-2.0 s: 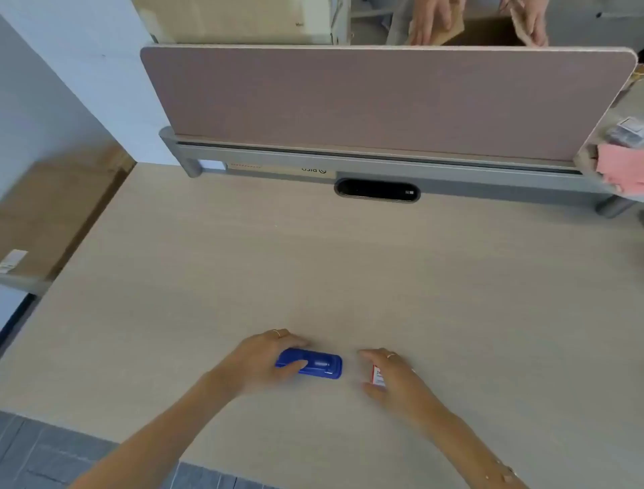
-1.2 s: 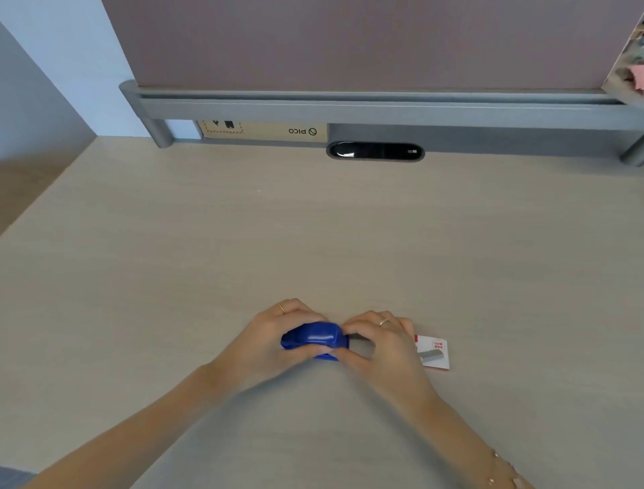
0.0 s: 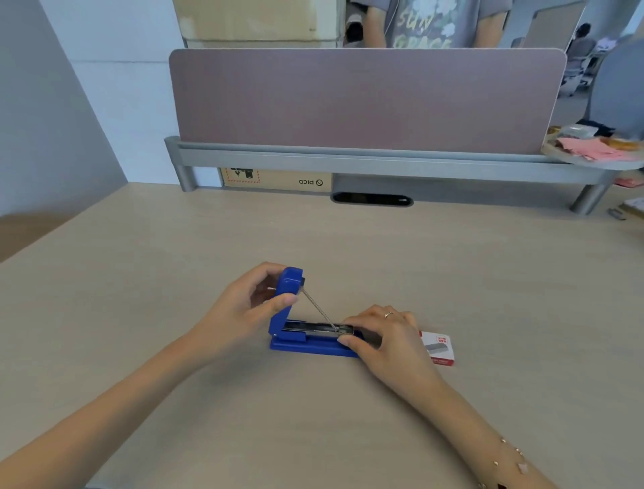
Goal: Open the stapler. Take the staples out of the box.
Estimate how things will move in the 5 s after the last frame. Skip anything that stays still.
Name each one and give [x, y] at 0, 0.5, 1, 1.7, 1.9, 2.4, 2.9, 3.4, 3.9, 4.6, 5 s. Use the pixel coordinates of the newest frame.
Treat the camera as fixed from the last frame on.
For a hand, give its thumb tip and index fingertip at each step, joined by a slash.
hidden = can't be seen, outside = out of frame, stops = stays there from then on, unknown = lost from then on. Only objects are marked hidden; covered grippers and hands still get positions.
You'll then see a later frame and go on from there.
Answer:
blue stapler: [307, 334] [296, 343] [289, 341] [307, 351] [310, 371] stops
red and white staple box: [434, 348] [434, 348] [434, 348] [434, 348] [434, 348] [427, 349] [432, 351] [439, 355] [447, 360] [457, 367] [463, 372]
left hand: [296, 295]/[299, 281] [244, 295]/[247, 280] [223, 315]/[222, 301] [254, 327]/[256, 295] [324, 318]/[323, 291] [405, 361]/[397, 323] [408, 357]/[399, 333] [399, 358]/[391, 336] [401, 360]/[393, 334] [404, 337]/[403, 338] [408, 335]/[396, 335]
right hand: [339, 332]/[338, 322] [340, 334]/[338, 322] [340, 332]/[338, 321] [353, 343]/[353, 312] [393, 348]/[393, 310] [424, 365]/[425, 324] [431, 361]/[430, 331] [439, 362]/[437, 334] stops

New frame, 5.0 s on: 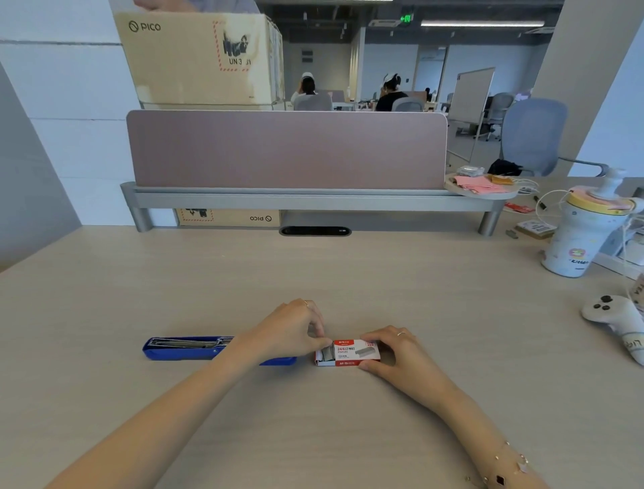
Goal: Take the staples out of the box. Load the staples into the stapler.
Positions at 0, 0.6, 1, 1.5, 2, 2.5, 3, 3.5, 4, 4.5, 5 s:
blue stapler: [216, 349] [216, 349] [216, 349] [216, 349] [216, 349] [216, 349] [216, 349] [208, 349] [201, 350] [200, 349] [218, 344]
silver strip of staples: [327, 352] [325, 350] [328, 335] [327, 337] [287, 335] [273, 338] stops
left hand: [332, 340]/[324, 342] [332, 335]/[325, 342] [328, 316]/[325, 327] [325, 333]/[322, 327] [286, 338]/[283, 331] [269, 340]/[271, 334] [266, 342]/[270, 334] [209, 345]/[214, 323] [160, 365]/[171, 348] [180, 317]/[192, 293] [242, 326]/[254, 309]
right hand: [360, 363]/[359, 337] [358, 363]/[359, 334] [326, 351]/[336, 338] [333, 341]/[335, 337] [294, 335]/[295, 330] [278, 335]/[276, 328] [276, 336]/[276, 329] [283, 350]/[286, 327] [276, 355]/[278, 339] stops

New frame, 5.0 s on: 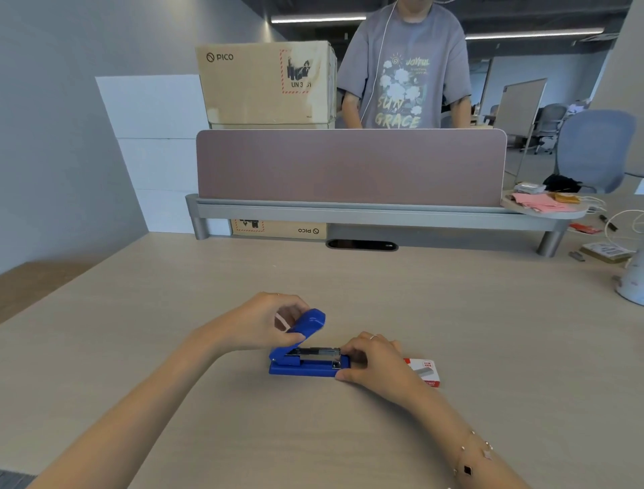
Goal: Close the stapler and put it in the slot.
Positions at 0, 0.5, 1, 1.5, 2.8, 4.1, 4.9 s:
blue stapler: [307, 353] [311, 354] [312, 356] [311, 354] [299, 370] [311, 315] [353, 229]
left hand: [303, 336]/[314, 320] [317, 348]/[330, 334] [306, 352]/[319, 335] [304, 353]/[316, 340] [293, 351]/[302, 330] [297, 340]/[297, 332] [335, 261]/[335, 256]
right hand: [334, 370]/[334, 352] [333, 370]/[335, 353] [332, 350]/[334, 336] [332, 344]/[330, 330] [336, 346]/[331, 334] [340, 349]/[343, 336] [370, 265]/[372, 259]

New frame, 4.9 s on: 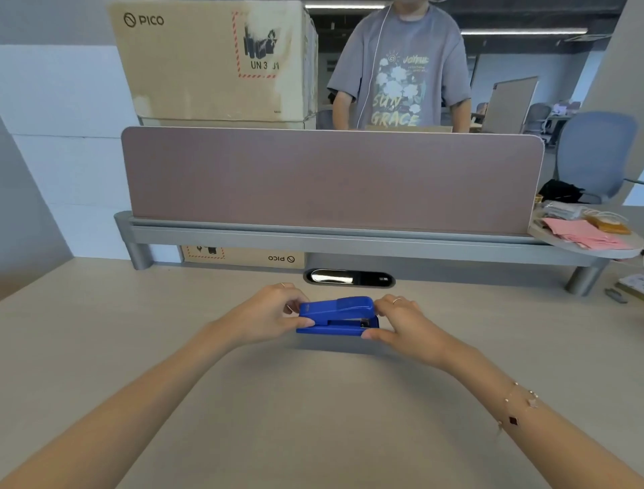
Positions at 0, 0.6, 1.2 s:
blue stapler: [337, 316] [354, 283] [357, 286]
left hand: [312, 320]/[313, 311] [332, 288]/[331, 283] [340, 287]/[338, 280]
right hand: [362, 328]/[364, 316] [373, 292]/[373, 283] [377, 298]/[379, 291]

